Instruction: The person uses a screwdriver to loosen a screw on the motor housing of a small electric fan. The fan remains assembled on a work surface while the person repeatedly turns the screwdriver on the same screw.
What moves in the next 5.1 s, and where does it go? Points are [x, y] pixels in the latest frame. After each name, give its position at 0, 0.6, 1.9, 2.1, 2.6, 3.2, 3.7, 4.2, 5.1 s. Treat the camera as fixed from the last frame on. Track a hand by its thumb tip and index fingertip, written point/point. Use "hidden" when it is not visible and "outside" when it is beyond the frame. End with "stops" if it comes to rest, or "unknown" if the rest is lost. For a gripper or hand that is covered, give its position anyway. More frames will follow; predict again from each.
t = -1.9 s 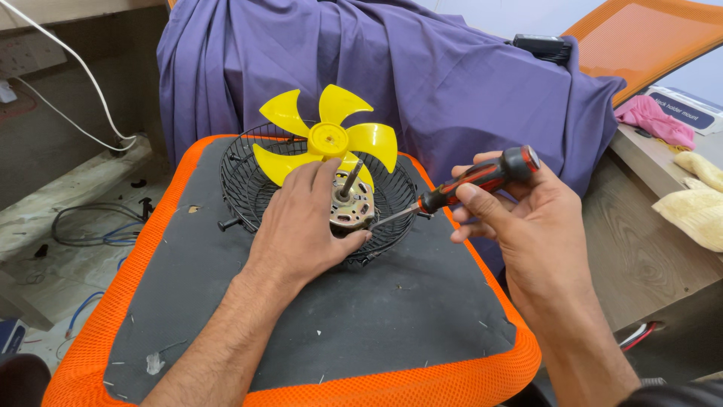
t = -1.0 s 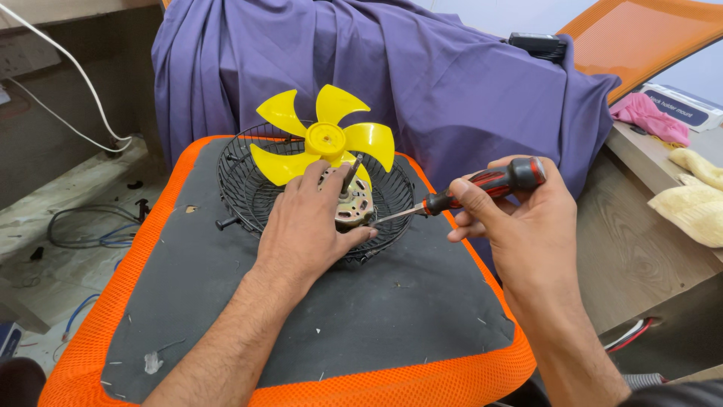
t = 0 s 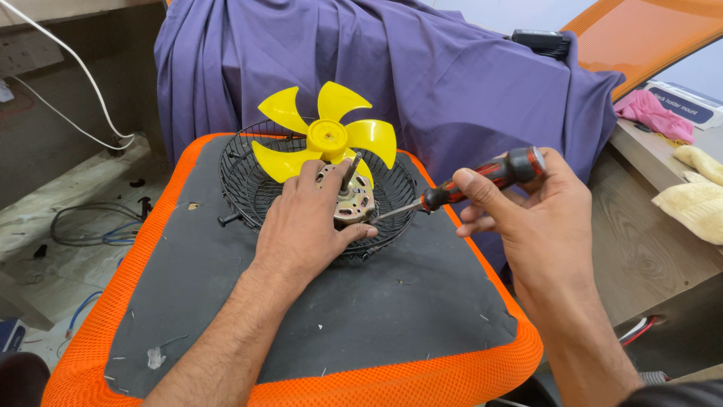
right hand: [467, 178]/[491, 170] [459, 180]/[476, 159] [458, 183]/[479, 167] [466, 185]/[479, 149] [468, 179]/[491, 155] [464, 178]/[492, 150] [460, 181]/[482, 162] [471, 184]/[485, 151] [470, 184]/[492, 147]

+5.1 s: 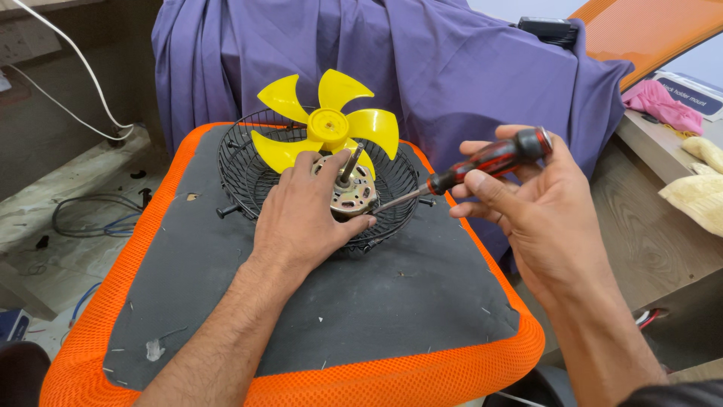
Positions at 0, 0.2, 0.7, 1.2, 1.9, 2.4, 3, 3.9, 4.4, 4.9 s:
right hand: [474, 175]/[497, 138] [473, 166]/[496, 154] [467, 176]/[482, 145] [469, 172]/[495, 140] [471, 176]/[484, 142] [473, 170]/[500, 139] [472, 169]/[500, 146] [472, 169]/[499, 152] [480, 172]/[492, 138] [474, 166]/[495, 155]

